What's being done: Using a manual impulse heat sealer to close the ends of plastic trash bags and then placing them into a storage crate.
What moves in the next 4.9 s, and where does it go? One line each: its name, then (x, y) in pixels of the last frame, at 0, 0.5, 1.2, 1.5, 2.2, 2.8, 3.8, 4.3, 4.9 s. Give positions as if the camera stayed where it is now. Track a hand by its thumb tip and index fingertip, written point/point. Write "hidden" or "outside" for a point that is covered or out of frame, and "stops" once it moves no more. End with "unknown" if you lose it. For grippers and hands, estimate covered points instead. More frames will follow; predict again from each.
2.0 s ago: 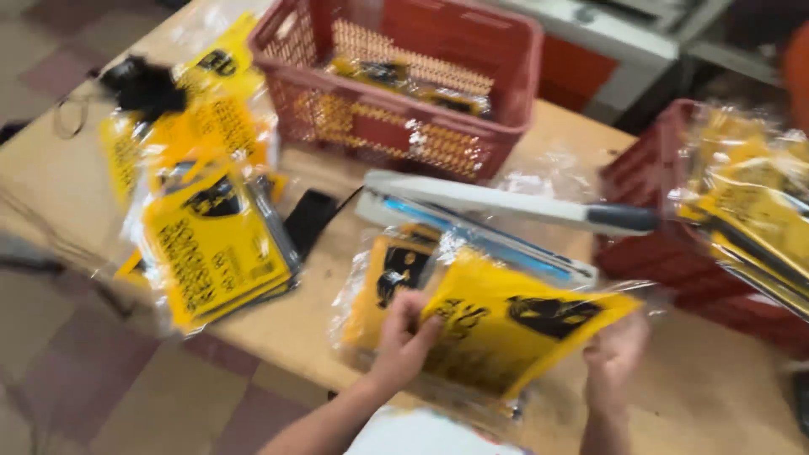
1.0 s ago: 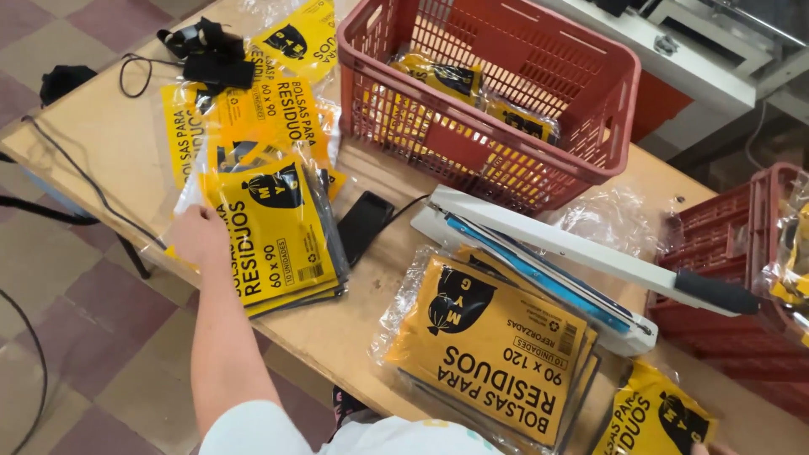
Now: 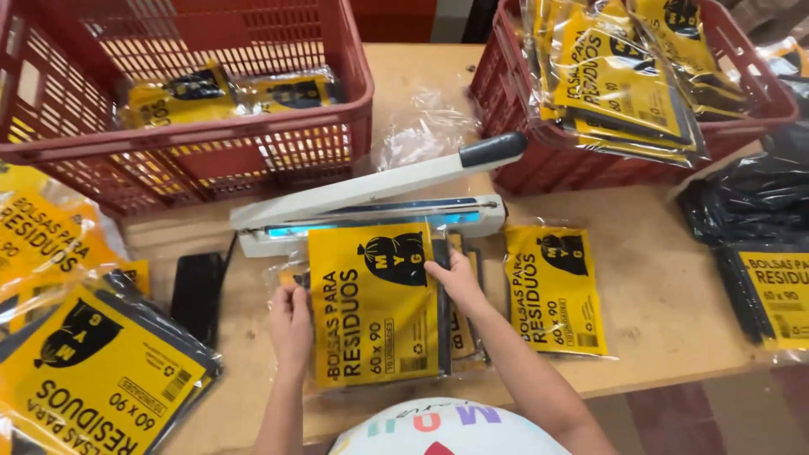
yellow 60x90 trash bag packet: (375, 303) (384, 298) (382, 291) (379, 291) (384, 288) (384, 276) (393, 290) (435, 311) (529, 305)
left hand: (298, 290)/(305, 295) (314, 248)/(316, 254) (314, 244)/(315, 245) (313, 245)/(318, 250) (348, 259)/(336, 266) (358, 279)/(345, 282) (365, 295)/(349, 277) (377, 320)/(374, 304) (391, 298)/(390, 296)
right hand: (421, 264)/(425, 249) (436, 223)/(438, 230) (394, 156)/(405, 165) (376, 170)/(403, 180) (384, 191)/(408, 200) (382, 186)/(408, 197) (418, 216)/(427, 204) (486, 298)/(483, 287) (583, 282)/(583, 268)

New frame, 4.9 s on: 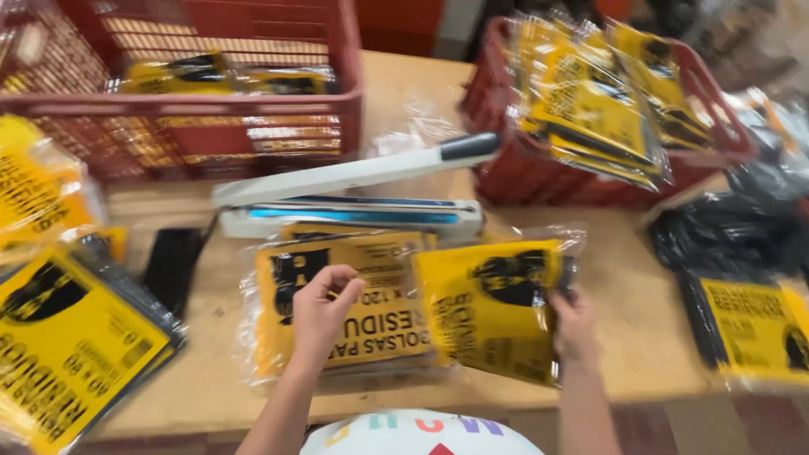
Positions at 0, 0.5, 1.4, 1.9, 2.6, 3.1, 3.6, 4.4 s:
yellow 60x90 trash bag packet: (493, 307) (501, 287) (504, 270) stops
yellow 60x90 trash bag packet: (69, 348) (69, 348) (104, 334) (98, 334) (108, 328) (98, 322) (76, 305) outside
left hand: (357, 282)/(357, 281) (179, 336)/(171, 331) outside outside outside outside outside outside
right hand: (547, 290)/(549, 277) (510, 269)/(533, 263) (32, 237)/(11, 224) outside outside outside outside outside

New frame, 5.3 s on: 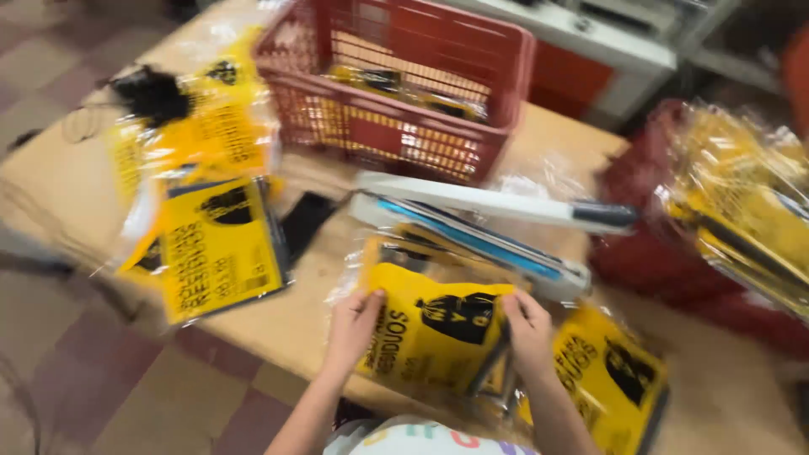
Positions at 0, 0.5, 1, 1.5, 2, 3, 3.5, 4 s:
white impulse heat sealer with black-handled lever: (478, 224) (478, 224) (478, 224) (457, 232) (461, 234) (465, 228) (469, 220) (466, 218)
yellow 60x90 trash bag packet: (432, 331) (437, 309) (439, 292) (428, 304) (435, 296) (439, 285) (440, 290) (436, 308)
left hand: (378, 293)/(374, 315) (411, 243)/(408, 253) (403, 223)/(405, 230) (393, 225)/(396, 233) (411, 268)/(399, 277) (413, 278)/(402, 277) (418, 280)/(411, 278) (411, 286)/(399, 280)
right hand: (504, 298)/(495, 297) (513, 270)/(514, 271) (517, 230)/(523, 231) (484, 204)/(496, 230) (483, 209)/(496, 232) (485, 206)/(500, 233) (493, 194)/(504, 208) (378, 229)/(398, 233)

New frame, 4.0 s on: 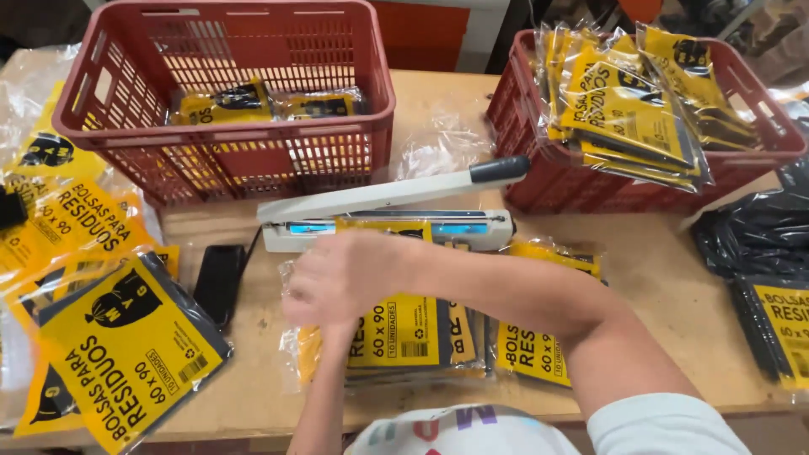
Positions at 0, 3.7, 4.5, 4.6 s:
yellow 60x90 trash bag packet: (394, 310) hidden (533, 293) (533, 293)
yellow 60x90 trash bag packet: (133, 348) outside (400, 353) (401, 348)
left hand: (362, 300)/(348, 299) (223, 270)/(207, 250) (350, 304)/(348, 310) (343, 296)/(343, 300)
right hand: (294, 289)/(319, 279) outside (452, 305)/(455, 299) (453, 291)/(453, 290)

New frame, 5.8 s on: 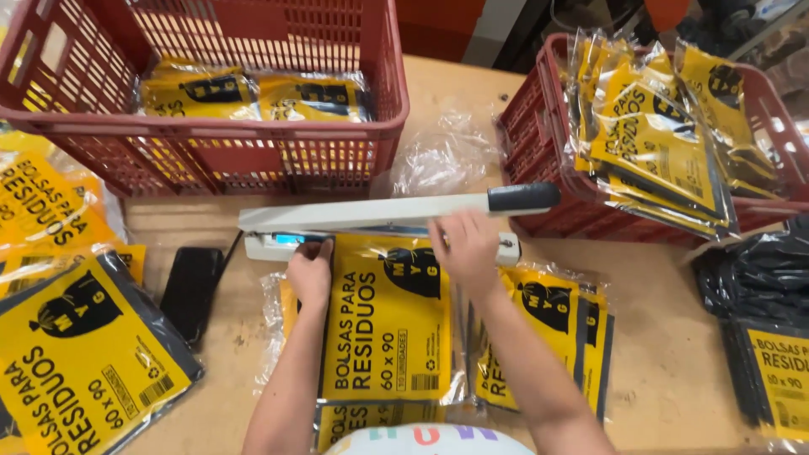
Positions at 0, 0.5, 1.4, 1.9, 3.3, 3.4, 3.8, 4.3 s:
yellow 60x90 trash bag packet: (388, 318) (388, 317) (392, 311) (395, 308) (378, 345) (377, 345) (453, 343) (562, 362)
yellow 60x90 trash bag packet: (377, 418) (377, 418) (377, 418) (377, 418) (377, 418) (377, 418) (381, 387) (395, 382)
left hand: (331, 242)/(325, 245) (330, 240)/(326, 244) (351, 294)/(320, 288) (344, 298)/(332, 307) (322, 321)/(325, 313) (318, 323)/(322, 324) (339, 335)/(329, 333) (326, 325)/(335, 331)
right hand: (429, 215)/(437, 224) (399, 206)/(415, 217) (394, 214)/(416, 228) (396, 214)/(418, 230) (454, 311)/(463, 310) (438, 336)/(455, 323) (522, 324)/(523, 329) (457, 321)/(461, 318)

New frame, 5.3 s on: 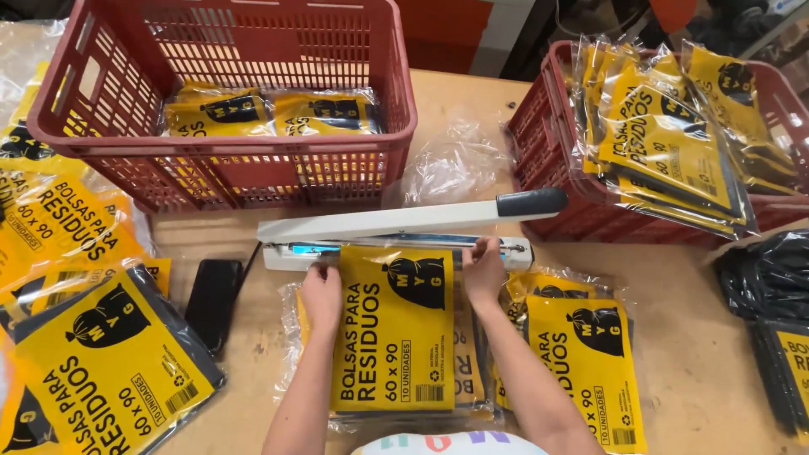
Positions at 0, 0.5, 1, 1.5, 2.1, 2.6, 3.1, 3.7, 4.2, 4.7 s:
white impulse heat sealer with black-handled lever: (399, 231) (400, 233) (397, 244) (398, 249) (399, 240) (400, 228) stops
yellow 60x90 trash bag packet: (396, 329) (394, 325) (393, 331) (394, 334) (395, 328) (405, 335) (502, 378) (564, 345) (567, 321) (559, 338)
left hand: (337, 269)/(336, 268) (333, 269)/(335, 269) (348, 276)/(338, 281) (364, 305)/(349, 310) (360, 308)/(343, 309) (360, 339)/(359, 341) (475, 366)/(469, 350) (559, 342)/(536, 312) (547, 344)/(530, 319) (544, 354)/(518, 314)
right hand: (462, 251)/(475, 245) (404, 209)/(427, 214) (405, 222)/(430, 235) (408, 226)/(432, 238) (407, 217)/(425, 225) (461, 270)/(476, 249) (594, 317)/(588, 321) (602, 374)/(615, 360) (600, 352)/(596, 350) (595, 375)/(587, 374)

